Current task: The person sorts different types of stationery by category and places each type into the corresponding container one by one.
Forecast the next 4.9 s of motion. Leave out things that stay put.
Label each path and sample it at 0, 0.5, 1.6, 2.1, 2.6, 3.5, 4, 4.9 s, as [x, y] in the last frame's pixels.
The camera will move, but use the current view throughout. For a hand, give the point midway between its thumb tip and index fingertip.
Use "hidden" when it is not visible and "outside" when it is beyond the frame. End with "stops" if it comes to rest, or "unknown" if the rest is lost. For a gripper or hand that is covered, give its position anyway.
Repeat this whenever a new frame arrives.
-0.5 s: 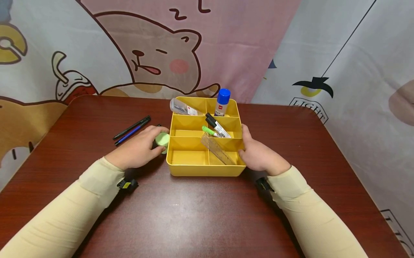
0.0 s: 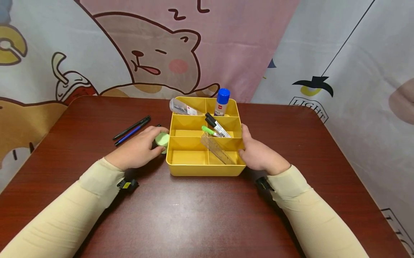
light green pencil sharpener: [162, 140] [162, 140] [163, 140] [162, 140] [163, 140] [156, 130] [165, 120] [187, 126]
left hand: [168, 140] [168, 140] [168, 140] [168, 141] [168, 141] [159, 128] [166, 118] [190, 125]

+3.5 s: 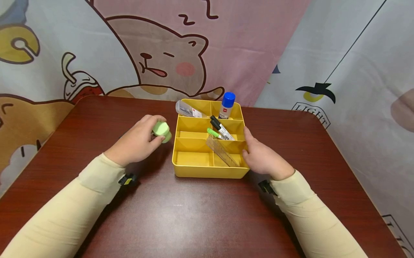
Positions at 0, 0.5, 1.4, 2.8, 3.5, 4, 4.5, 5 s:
light green pencil sharpener: [162, 131] [171, 122] [192, 128] [192, 132] stops
left hand: [165, 129] [173, 119] [196, 126] [186, 121] [136, 136] [140, 142] stops

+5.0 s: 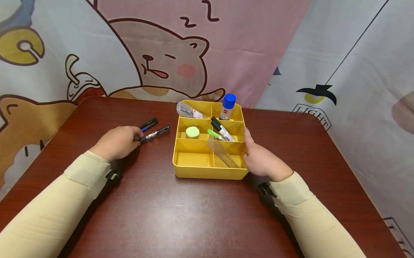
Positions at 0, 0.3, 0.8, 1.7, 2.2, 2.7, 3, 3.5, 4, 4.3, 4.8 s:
black pen with white print: [151, 135] [153, 132] [158, 129] [178, 144] [186, 148] [188, 148] [193, 162] stops
left hand: [142, 141] [143, 138] [146, 136] [166, 144] [178, 145] [184, 146] [182, 141] [144, 133] [134, 140] [131, 141] [129, 139]

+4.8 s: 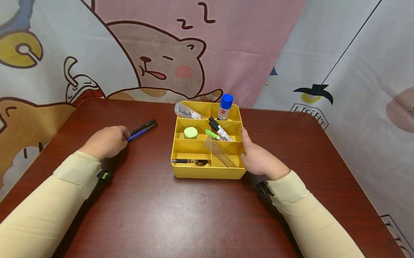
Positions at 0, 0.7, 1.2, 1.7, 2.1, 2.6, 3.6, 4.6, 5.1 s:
blue pen with black cap: [140, 133] [145, 124] [150, 120] [141, 123] [151, 132] [160, 143] [168, 150] stops
left hand: [127, 140] [135, 136] [141, 135] [149, 138] [161, 143] [169, 152] [177, 154] stops

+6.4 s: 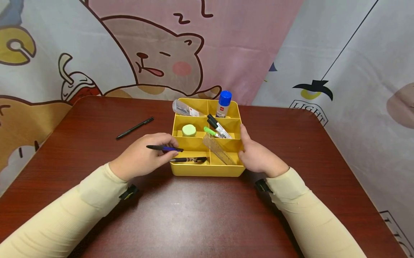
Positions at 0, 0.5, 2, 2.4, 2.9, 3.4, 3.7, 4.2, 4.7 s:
blue pen with black cap: [166, 148] [171, 149] [172, 150] stops

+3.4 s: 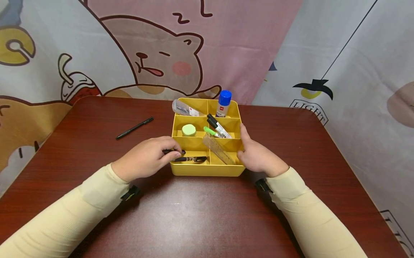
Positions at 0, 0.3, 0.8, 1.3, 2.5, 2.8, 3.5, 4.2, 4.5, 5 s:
left hand: [182, 155] [182, 154] [183, 154] [182, 155] [180, 155] [180, 156] [178, 160] [174, 159] stops

